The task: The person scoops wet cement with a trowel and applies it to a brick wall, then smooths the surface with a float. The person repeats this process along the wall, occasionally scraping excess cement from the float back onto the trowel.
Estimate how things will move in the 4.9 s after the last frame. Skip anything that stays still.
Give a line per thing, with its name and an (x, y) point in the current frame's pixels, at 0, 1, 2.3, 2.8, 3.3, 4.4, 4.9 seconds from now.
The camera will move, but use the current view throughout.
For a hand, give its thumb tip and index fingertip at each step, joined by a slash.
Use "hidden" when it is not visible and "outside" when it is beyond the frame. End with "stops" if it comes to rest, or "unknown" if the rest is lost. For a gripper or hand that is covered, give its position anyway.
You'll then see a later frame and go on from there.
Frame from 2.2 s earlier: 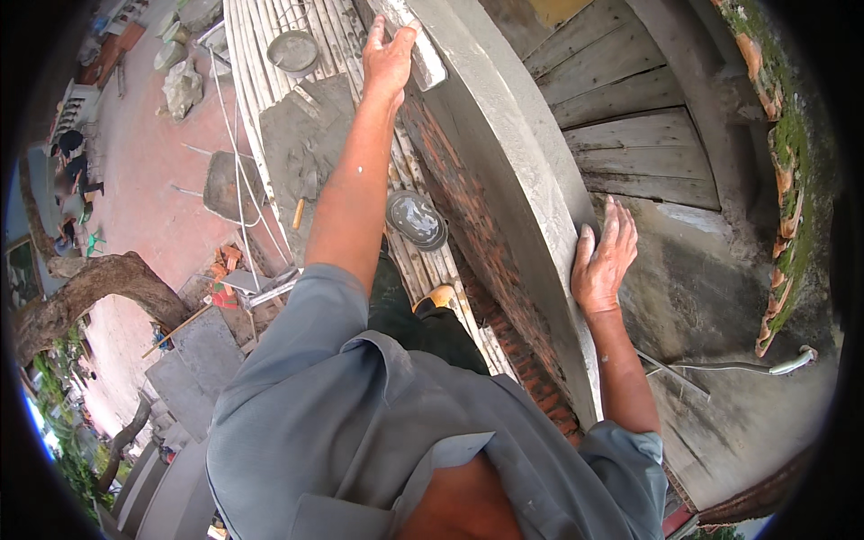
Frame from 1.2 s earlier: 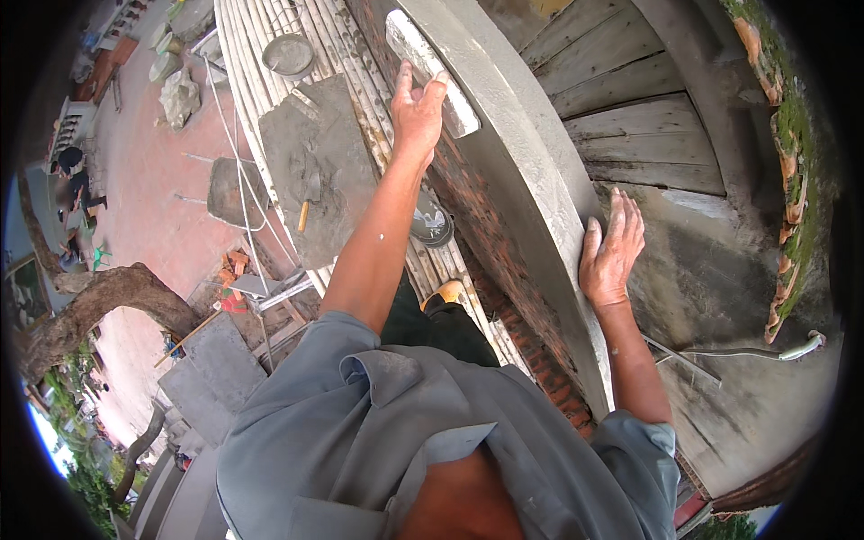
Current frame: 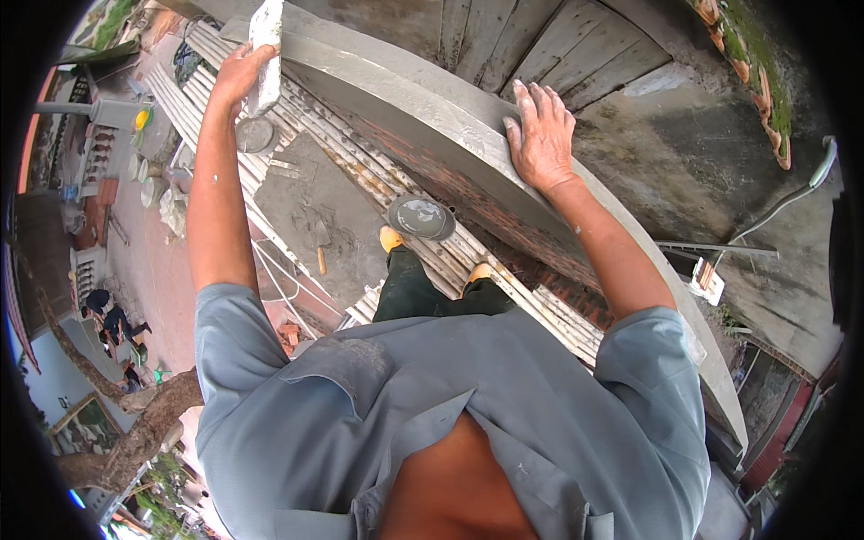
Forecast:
white rectangular plastering float: (266, 54) (530, 318) (612, 195) (673, 139) (718, 180) (532, 306) (502, 247)
left hand: (278, 51)/(261, 48) (480, 306)/(539, 280) (367, 66)/(361, 52) (367, 66)/(369, 52) (360, 68)/(350, 53) (408, 77)/(438, 75) (529, 169)/(555, 189)
right hand: (510, 123)/(518, 83) (515, 357)/(569, 292) (576, 267)/(626, 219) (687, 223)/(686, 190) (715, 241)/(718, 204) (526, 314)/(527, 305) (494, 241)/(502, 254)

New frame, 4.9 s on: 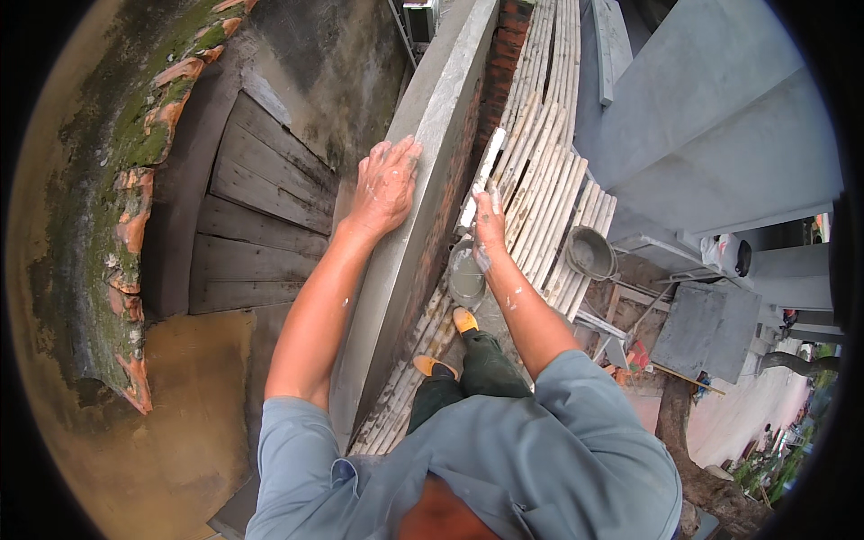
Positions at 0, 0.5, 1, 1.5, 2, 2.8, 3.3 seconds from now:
white rectangular plastering float: (481, 181) (467, 88) (490, 32) (493, 24) (488, 39) (479, 53) (458, 107)
right hand: (478, 188)/(486, 180) (458, 93)/(472, 92) (484, 28)/(494, 36) (492, 17)/(491, 20) (486, 26)/(496, 29) (483, 31)/(492, 30) (448, 110)/(472, 98)

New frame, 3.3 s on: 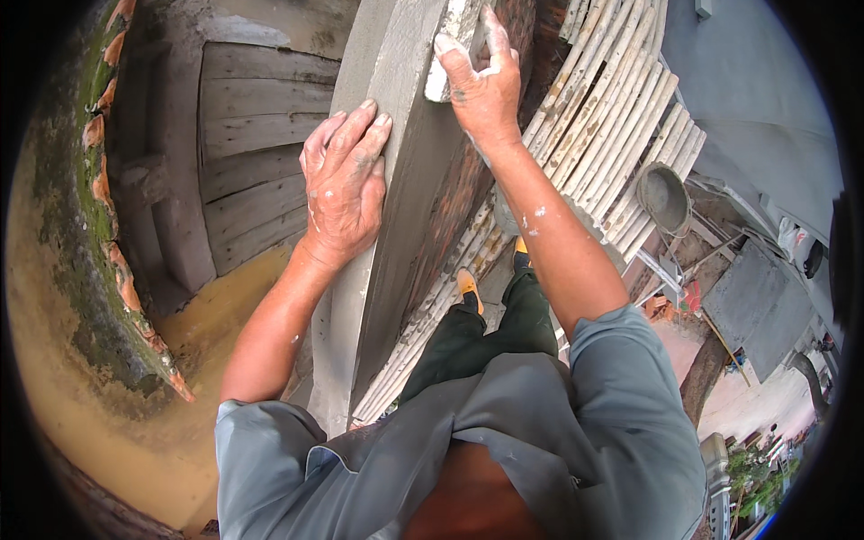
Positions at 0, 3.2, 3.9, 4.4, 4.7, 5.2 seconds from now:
white rectangular plastering float: (456, 38) (542, 304) (570, 231) (573, 26) outside (513, 33)
left hand: (370, 164)/(388, 122) (322, 136)/(329, 94) (372, 144)/(382, 104) (371, 162)/(383, 122) (373, 166)/(384, 125) (371, 170)/(384, 127)
right hand: (432, 52)/(487, 13) (561, 316)/(547, 307) (599, 279)/(572, 236) (628, 62)/(581, 26) outside (499, 52)/(531, 35)

